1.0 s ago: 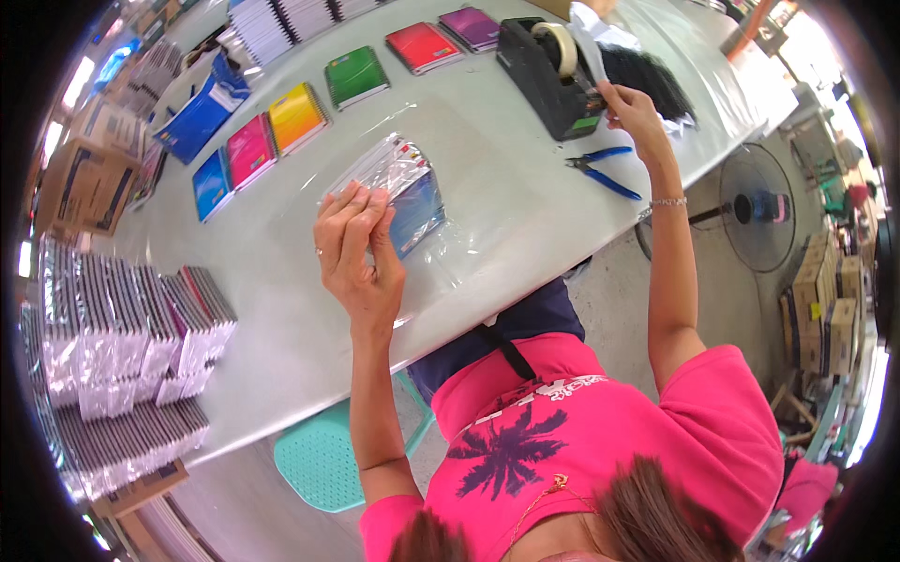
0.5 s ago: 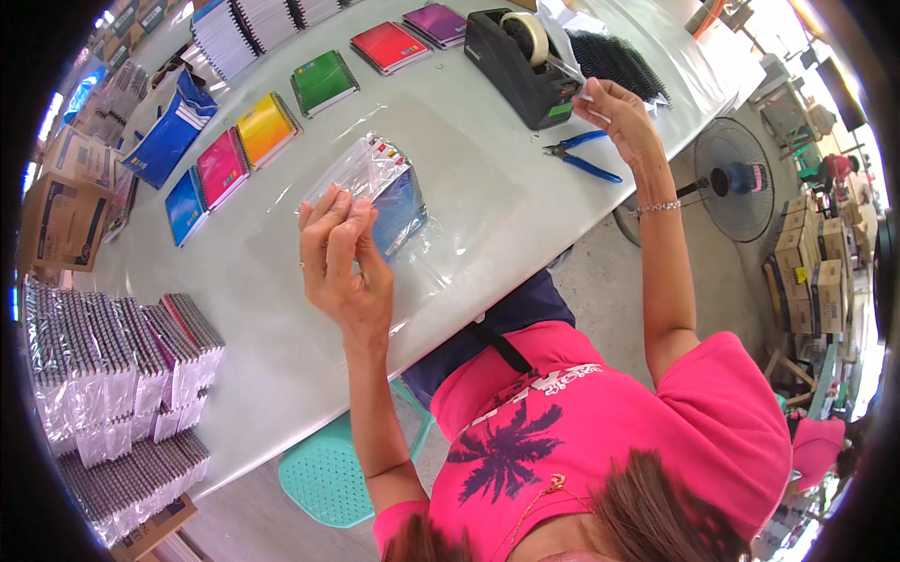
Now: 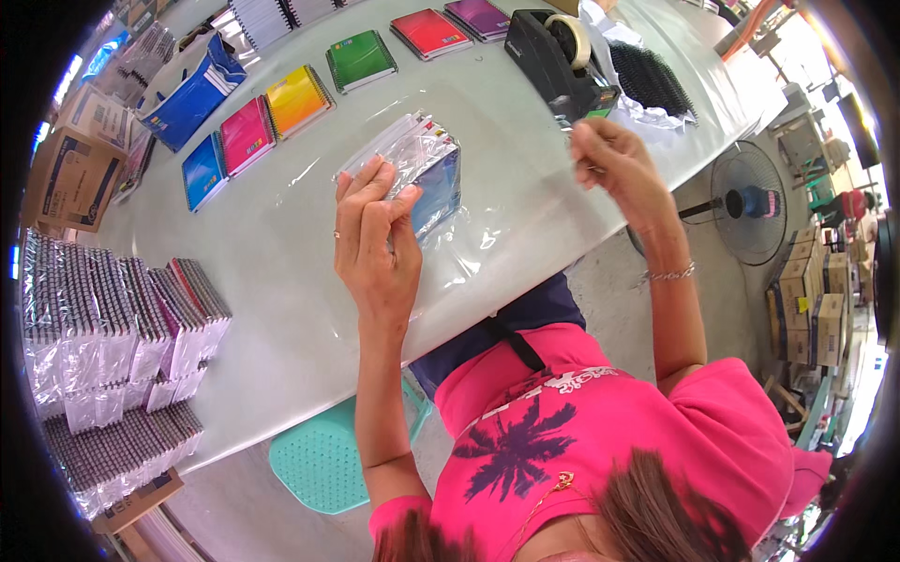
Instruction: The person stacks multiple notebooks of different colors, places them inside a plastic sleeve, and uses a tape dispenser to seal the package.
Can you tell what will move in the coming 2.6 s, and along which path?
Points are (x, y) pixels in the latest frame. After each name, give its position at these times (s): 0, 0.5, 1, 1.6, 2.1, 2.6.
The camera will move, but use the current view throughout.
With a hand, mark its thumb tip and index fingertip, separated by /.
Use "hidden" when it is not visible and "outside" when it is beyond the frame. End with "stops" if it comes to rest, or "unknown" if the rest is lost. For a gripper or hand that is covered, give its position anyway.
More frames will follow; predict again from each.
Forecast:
plastic-wrapped pack of notebooks: (409, 180) (402, 175) (408, 173) (280, 136) hidden hidden
strip of clear tape: (565, 124) (401, 171) hidden hidden hidden hidden
left hand: (397, 197)/(411, 195) (398, 199)/(410, 192) (404, 220)/(400, 150) (291, 187)/(231, 60) unknown
right hand: (579, 130)/(572, 145) (416, 163)/(429, 188) (421, 177)/(448, 199) (473, 215)/(474, 181) (476, 233)/(478, 190) (491, 217)/(496, 178)

